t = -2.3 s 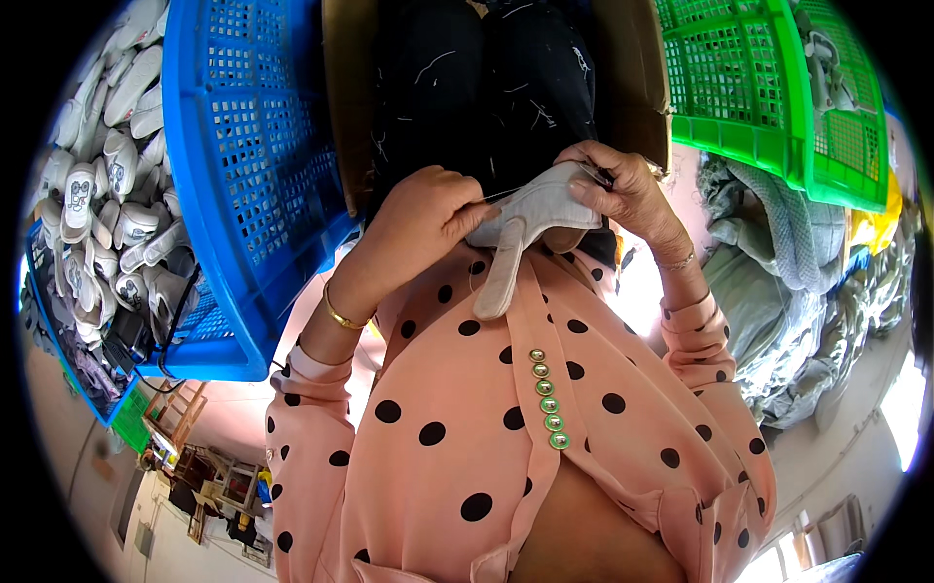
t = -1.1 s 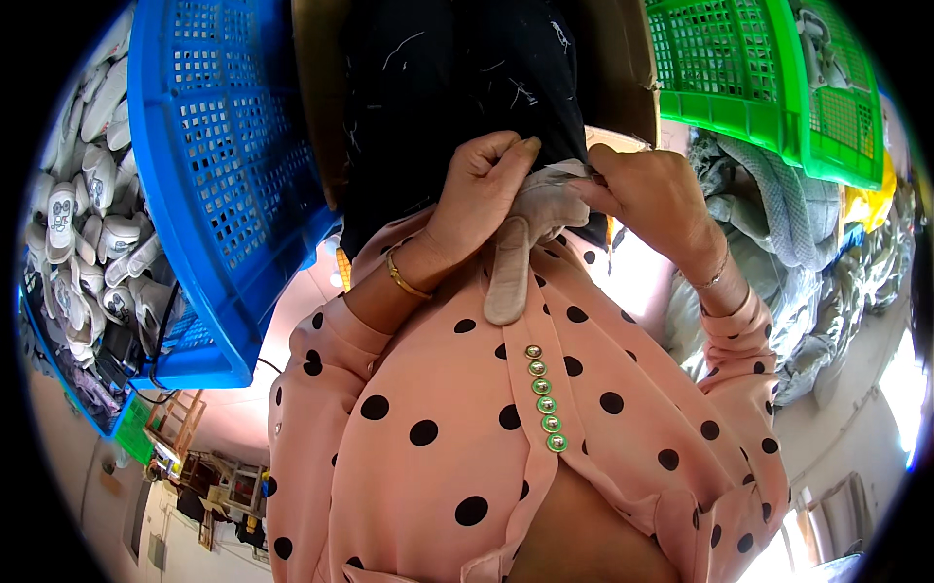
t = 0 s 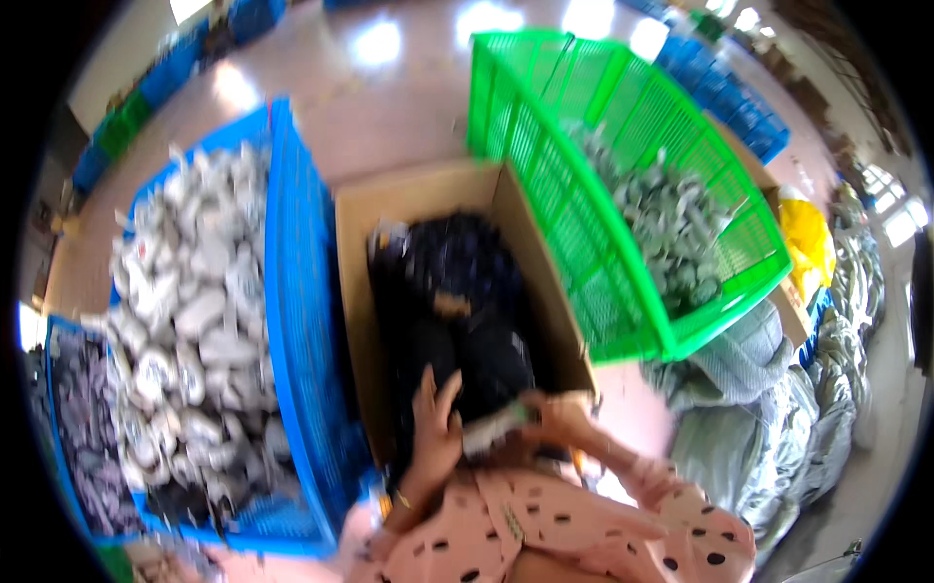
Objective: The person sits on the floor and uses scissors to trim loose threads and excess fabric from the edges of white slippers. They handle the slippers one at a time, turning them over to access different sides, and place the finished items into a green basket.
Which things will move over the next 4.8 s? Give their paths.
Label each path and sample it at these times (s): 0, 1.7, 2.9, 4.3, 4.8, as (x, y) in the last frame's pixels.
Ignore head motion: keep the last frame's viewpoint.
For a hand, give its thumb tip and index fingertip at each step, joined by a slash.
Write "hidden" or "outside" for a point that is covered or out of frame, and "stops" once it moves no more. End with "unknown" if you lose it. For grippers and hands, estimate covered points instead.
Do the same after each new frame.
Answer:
white slipper with strap: (493, 429) (508, 436) (504, 426) (498, 411) (510, 410)
small red-handled scissors: hidden (515, 364) (543, 281) (517, 343) (524, 354)
left hand: (456, 416)/(462, 383) (475, 386)/(486, 391) (483, 392)/(489, 384) (484, 376)/(483, 363) (490, 387)/(491, 369)
right hand: (521, 433)/(525, 396) (510, 386)/(544, 359) (516, 311)/(524, 288) (506, 370)/(546, 346) (509, 369)/(550, 352)

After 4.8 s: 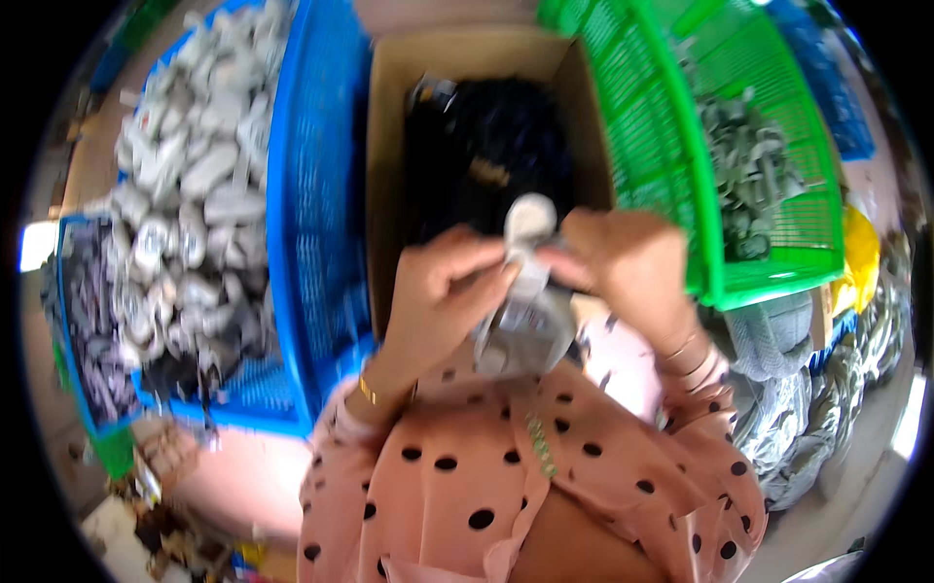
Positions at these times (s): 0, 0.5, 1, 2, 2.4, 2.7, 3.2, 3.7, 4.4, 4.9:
white slipper with strap: (525, 309) (536, 245) (551, 245) (514, 263) (514, 264) (506, 250) (482, 270) (499, 299) (512, 325) (521, 335)
small red-handled scissors: (558, 245) (554, 229) (581, 227) (572, 185) (567, 188) (587, 168) (507, 234) (551, 218) (545, 263) (547, 285)
left hand: (507, 276)/(513, 253) (521, 253)/(518, 237) (543, 240)/(526, 212) (503, 202)/(513, 194) (505, 209)/(513, 188) (490, 202)/(490, 203) (469, 230)/(475, 245) (489, 247)/(495, 261) (507, 287)/(501, 301) (521, 301)/(511, 311)
right hand: (535, 260)/(590, 251) (516, 244)/(564, 195) (555, 239)/(571, 204) (557, 209)/(619, 197) (560, 205)/(614, 195) (553, 202)/(591, 170) (509, 234)/(517, 215) (534, 225)/(544, 218) (539, 278)/(551, 263) (538, 296)/(551, 285)

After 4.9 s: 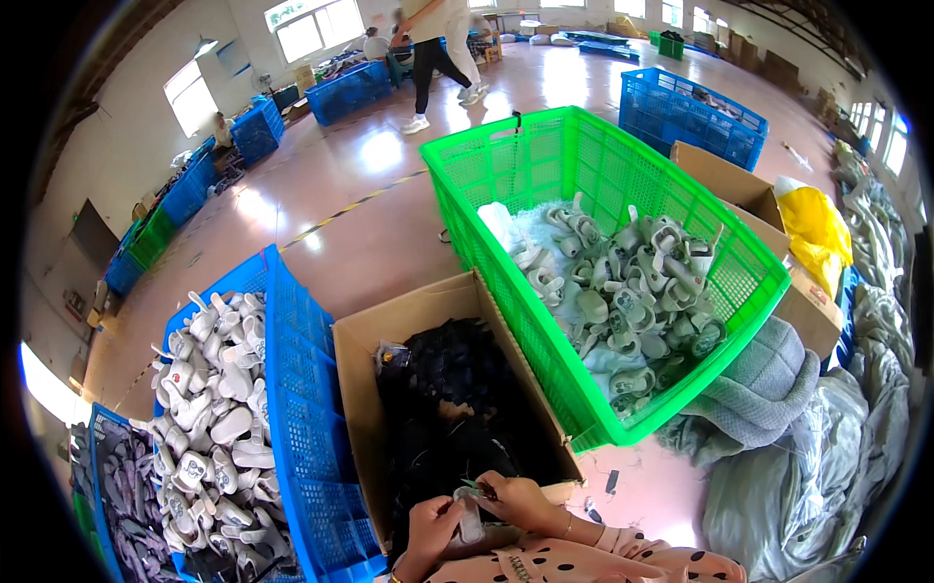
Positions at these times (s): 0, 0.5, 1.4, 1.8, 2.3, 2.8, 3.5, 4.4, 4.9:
white slipper with strap: (471, 528) (470, 533) (465, 528) (462, 528) (457, 532) (459, 526) (461, 523) (392, 509) (380, 512)
small red-handled scissors: (480, 488) (479, 493) (471, 495) (467, 497) (460, 498) (460, 493) (460, 492) (412, 459) (397, 462)
left hand: (462, 504)/(461, 513) (462, 512)/(460, 522) (458, 511)/(458, 518) (454, 512)/(454, 518) (448, 513)/(451, 519) (450, 511)/(451, 519) (449, 510)/(450, 515) (366, 472)/(377, 468) (355, 477)/(366, 472)
right hand: (473, 498)/(485, 487) (475, 504)/(481, 490) (466, 506)/(475, 497) (463, 506)/(470, 498) (458, 508)/(462, 497) (460, 502)/(462, 494) (458, 500)/(458, 491) (414, 476)/(435, 461) (401, 474)/(424, 465)

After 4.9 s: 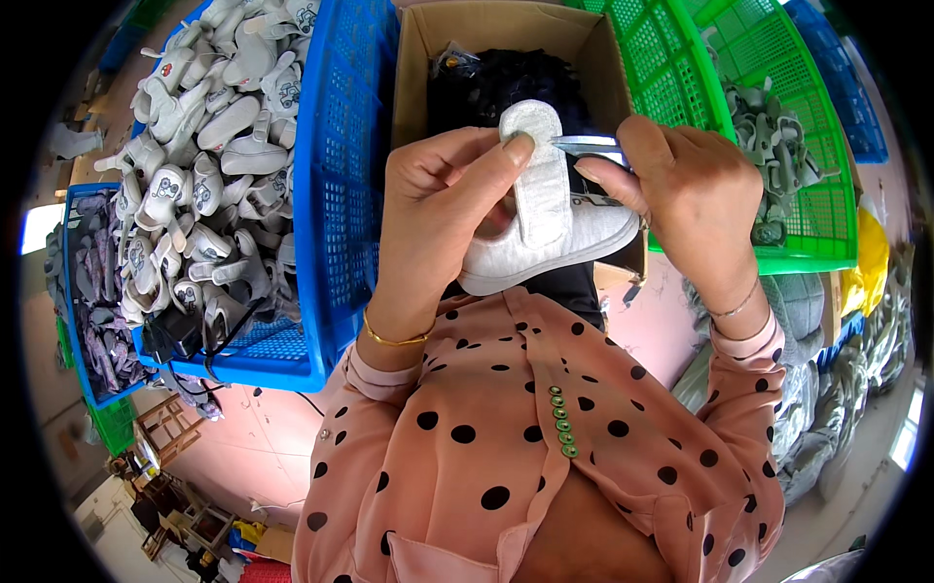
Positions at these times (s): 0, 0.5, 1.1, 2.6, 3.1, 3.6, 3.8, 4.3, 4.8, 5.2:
white slipper with strap: (540, 226) (540, 194) (526, 200) (525, 249) (523, 271) (521, 262) (526, 266) (523, 261) (516, 256) (514, 260)
small red-handled scissors: (595, 147) (630, 118) (559, 142) (557, 189) (549, 225) (543, 222) (547, 223) (544, 220) (540, 222) (536, 221)
left hand: (523, 146)/(533, 147) (525, 137)/(523, 171) (516, 141)/(509, 168) (514, 188)/(505, 225) (523, 232)/(515, 243) (519, 229)/(515, 242) (519, 227)/(520, 240) (524, 232)/(525, 243) (511, 221)/(510, 236) (510, 221)/(512, 236)
right hand: (587, 170)/(654, 169) (577, 152)/(618, 110) (546, 150)/(552, 133) (534, 186)/(549, 198) (537, 223)/(537, 239) (531, 222)/(538, 238) (536, 226)/(541, 241) (534, 220)/(542, 239) (528, 219)/(530, 228) (527, 220)/(529, 230)

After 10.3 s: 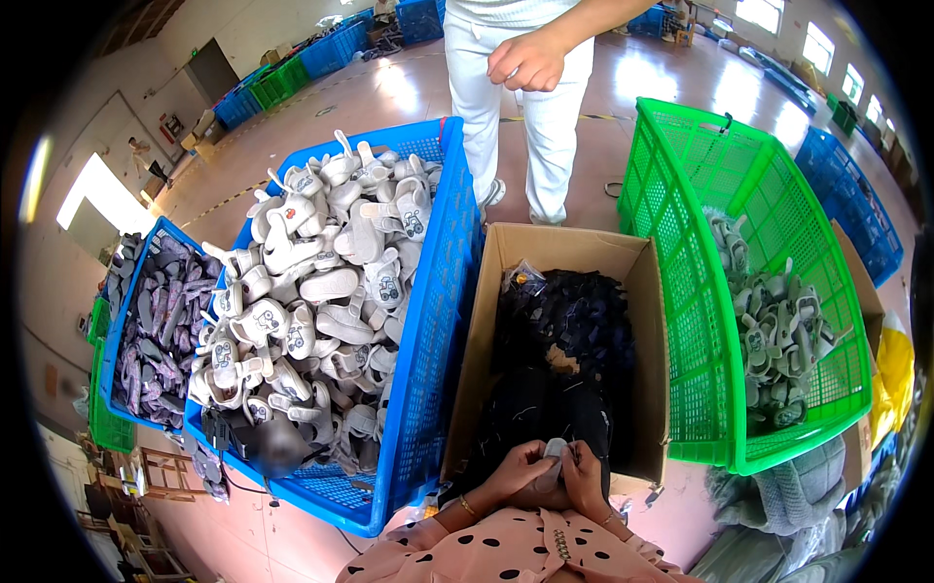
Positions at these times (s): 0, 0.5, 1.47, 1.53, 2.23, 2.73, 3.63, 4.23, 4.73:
small red-handled scissors: (572, 452) (573, 452) (574, 451) (574, 451) (573, 451) (574, 451) (749, 507) (797, 462) (799, 484)
right hand: (566, 450)/(565, 454) (565, 450)/(565, 453) (566, 448)/(567, 452) (565, 449)/(566, 453) (565, 449)/(566, 452) (562, 451)/(564, 454) (795, 541)/(860, 424) (803, 483)/(838, 282) (831, 517)/(879, 318)

